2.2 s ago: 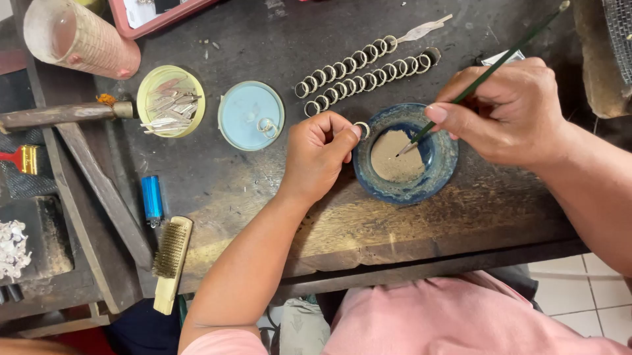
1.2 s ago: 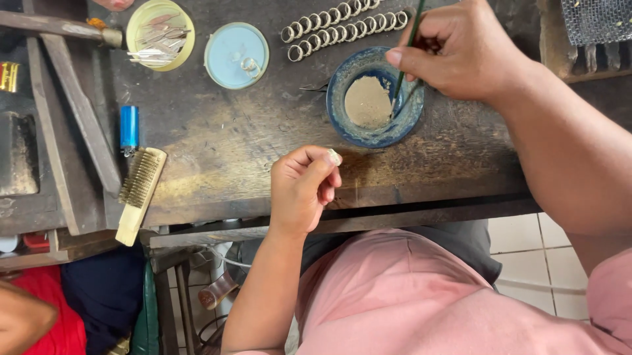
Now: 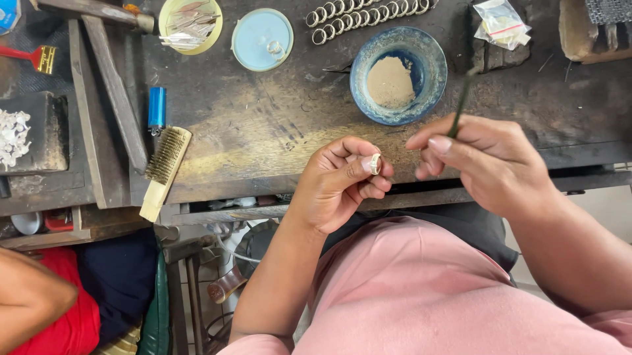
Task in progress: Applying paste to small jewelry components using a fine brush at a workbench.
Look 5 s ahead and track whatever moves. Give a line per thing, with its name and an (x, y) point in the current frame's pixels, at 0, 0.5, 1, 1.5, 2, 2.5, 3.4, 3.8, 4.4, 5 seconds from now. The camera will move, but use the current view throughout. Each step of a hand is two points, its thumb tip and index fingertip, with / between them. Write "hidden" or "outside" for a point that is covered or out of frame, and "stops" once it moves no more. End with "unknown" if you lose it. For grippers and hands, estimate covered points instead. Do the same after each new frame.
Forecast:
small silver ring: (375, 164) (393, 173) (405, 149) (402, 150) (400, 149) (371, 145) (365, 119) (364, 78) (359, 33) (357, 34)
fine green paintbrush: (457, 120) (427, 139) (451, 116) (451, 125) (448, 128) (460, 135) (473, 107) (526, 50) outside (555, 133)
left hand: (373, 164)/(374, 155) (388, 169)/(376, 170) (385, 172)/(388, 154) (403, 170)/(395, 152) (397, 163)/(396, 154) (368, 156)/(361, 154) (359, 126)/(355, 120) (354, 81)/(355, 73) (355, 38)/(353, 32) (353, 41)/(352, 34)
right hand: (434, 144)/(412, 144) (398, 172)/(385, 166) (415, 151)/(414, 150) (410, 155)/(410, 150) (407, 157)/(405, 152) (424, 160)/(415, 148) (440, 128)/(430, 121) (546, 15)/(479, 43) (437, 20)/(425, 32) (530, 123)/(532, 143)

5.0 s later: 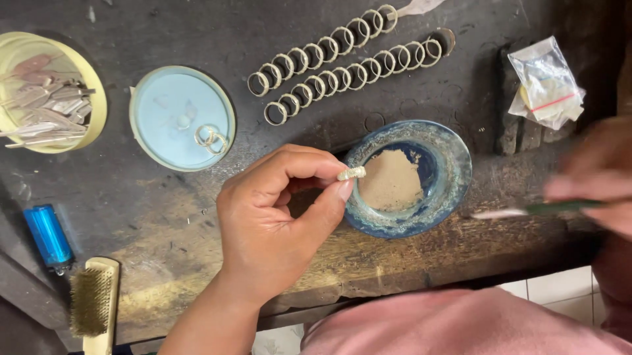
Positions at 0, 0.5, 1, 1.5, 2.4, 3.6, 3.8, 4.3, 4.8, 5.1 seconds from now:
small silver ring: (352, 174) (357, 175) (359, 176) (359, 176) (365, 186) stops
fine green paintbrush: (588, 204) (541, 121) (531, 105) (527, 106) (551, 217) (532, 223) (538, 225) stops
left hand: (346, 182)/(344, 178) (352, 182)/(351, 178) (355, 183)/(353, 182) (356, 184)/(351, 180) (363, 190)/(354, 193) stops
right hand: (557, 186)/(554, 206) (490, 137)/(477, 125) (463, 117)/(464, 113) (459, 121)/(460, 112) (479, 205)/(487, 190) (463, 202)/(469, 191) (463, 203)/(467, 191) (461, 205)/(464, 193) (461, 202)/(464, 190) (463, 203)/(469, 192)

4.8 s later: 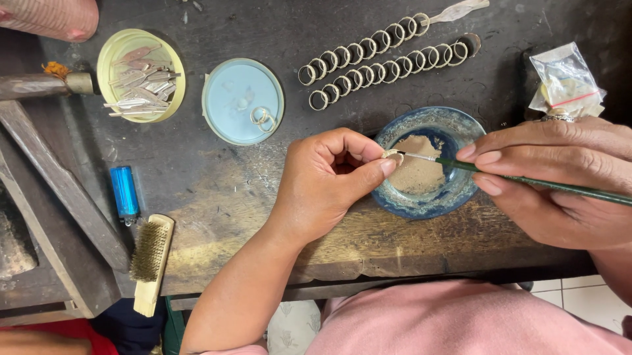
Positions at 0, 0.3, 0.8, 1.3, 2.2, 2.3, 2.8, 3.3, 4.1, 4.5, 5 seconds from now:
small silver ring: (393, 156) (393, 155) (394, 156) (398, 158) (397, 155) (396, 155) (395, 149) (381, 202) (386, 225) (381, 217) (369, 217)
fine green paintbrush: (541, 183) (541, 184) (542, 182) (541, 186) (566, 155) (568, 147) outside outside (628, 138) (595, 144) (555, 133)
left hand: (393, 164)/(386, 163) (393, 164)/(385, 163) (393, 164)/(387, 164) (392, 165)/(388, 163) (390, 157)/(390, 158) (390, 158)/(390, 159) (394, 148)/(385, 153) (379, 207)/(374, 207) (381, 228)/(380, 230) (378, 217)/(376, 222) (369, 219)/(363, 224)
right hand: (476, 166)/(479, 154) (478, 168)/(483, 156) (488, 169)/(495, 157) (490, 174)/(494, 162) (510, 141)/(522, 135) (513, 131)/(520, 128) (541, 121)/(539, 114) (544, 126)/(539, 113) (527, 137)/(525, 135) (497, 149)/(500, 146) (481, 144)/(487, 148)

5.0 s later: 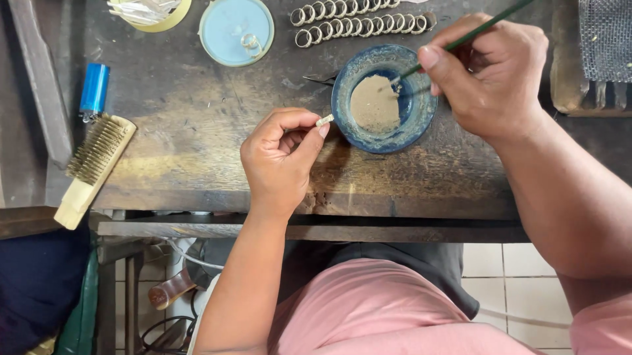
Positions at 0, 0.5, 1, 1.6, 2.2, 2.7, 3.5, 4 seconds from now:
small silver ring: (325, 120) (326, 118) (328, 120) (331, 122) (333, 124) (332, 124) (347, 99) (363, 52)
fine green paintbrush: (472, 35) (446, 45) (480, 36) (487, 44) (483, 45) (478, 46) stops
left hand: (325, 126)/(318, 123) (325, 125)/(319, 121) (327, 124)/(321, 122) (329, 127)/(324, 122) (332, 128)/(326, 125) (332, 128)/(326, 124) (345, 101)/(341, 97) (360, 50)/(358, 44)
right hand: (420, 44)/(426, 57) (410, 74)/(419, 80) (428, 42)/(434, 53) (418, 56)/(425, 64) (416, 58)/(425, 69) (414, 58)/(424, 69) (423, 46)/(427, 61) (433, 47)/(437, 55)

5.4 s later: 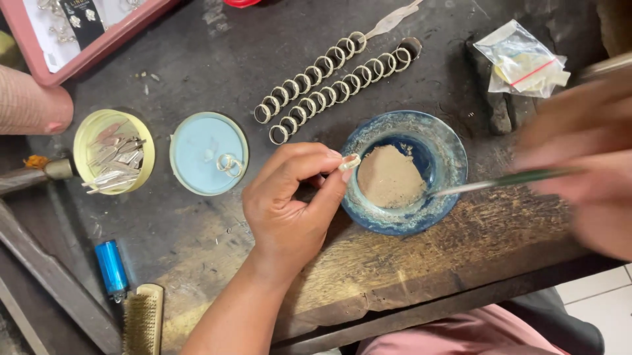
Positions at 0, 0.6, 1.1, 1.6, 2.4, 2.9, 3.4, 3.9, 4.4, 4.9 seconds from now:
small silver ring: (350, 162) (355, 166) (355, 169) (356, 173) (358, 176) (363, 167) (362, 168) (363, 168) (361, 167) (362, 174)
fine green paintbrush: (538, 175) (500, 57) (491, 62) (489, 64) (503, 150) (502, 160) (495, 166) (497, 176) (492, 68) (487, 76)
left hand: (349, 163)/(343, 164) (345, 163)/(350, 162) (344, 163)/(348, 162) (347, 161)/(351, 160) (346, 169)/(356, 163) (359, 170)/(359, 165) (359, 170)/(359, 165) (360, 172)/(359, 167) (355, 166)/(357, 165) (351, 167)/(359, 169)
right hand: (561, 185)/(530, 176) (441, 86)/(441, 90) (429, 92)/(433, 94) (431, 89)/(434, 93) (458, 167)/(441, 144) (441, 169)/(435, 148) (434, 171)/(424, 155) (435, 179)/(428, 163) (432, 95)/(435, 101) (429, 97)/(434, 103)

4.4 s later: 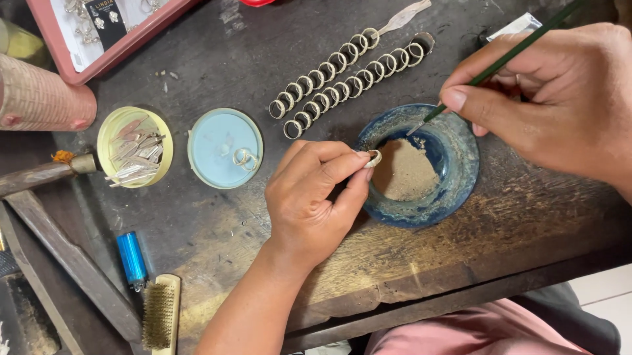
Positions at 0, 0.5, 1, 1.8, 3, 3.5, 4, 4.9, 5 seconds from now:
small silver ring: (372, 159) (373, 166) (374, 170) (375, 171) (374, 168) (373, 168) (374, 169) (375, 162) (375, 162)
fine green paintbrush: (504, 59) (499, 67) (517, 151) (507, 178) (502, 187) (501, 189) (502, 194) (516, 176) (513, 176)
left hand: (367, 158)/(369, 157) (363, 160)/(371, 161) (363, 161)/(372, 165) (359, 162)/(370, 164) (369, 167)/(367, 172) (370, 168)/(368, 171) (370, 167)/(368, 170) (367, 163)/(372, 159) (368, 163)/(371, 160)
right hand: (444, 87)/(446, 93) (441, 89)/(446, 95) (461, 166)/(447, 147) (448, 181)/(429, 166) (452, 183)/(436, 167) (451, 186)/(429, 171) (449, 190)/(429, 178) (451, 174)/(437, 162) (447, 171)/(435, 158)

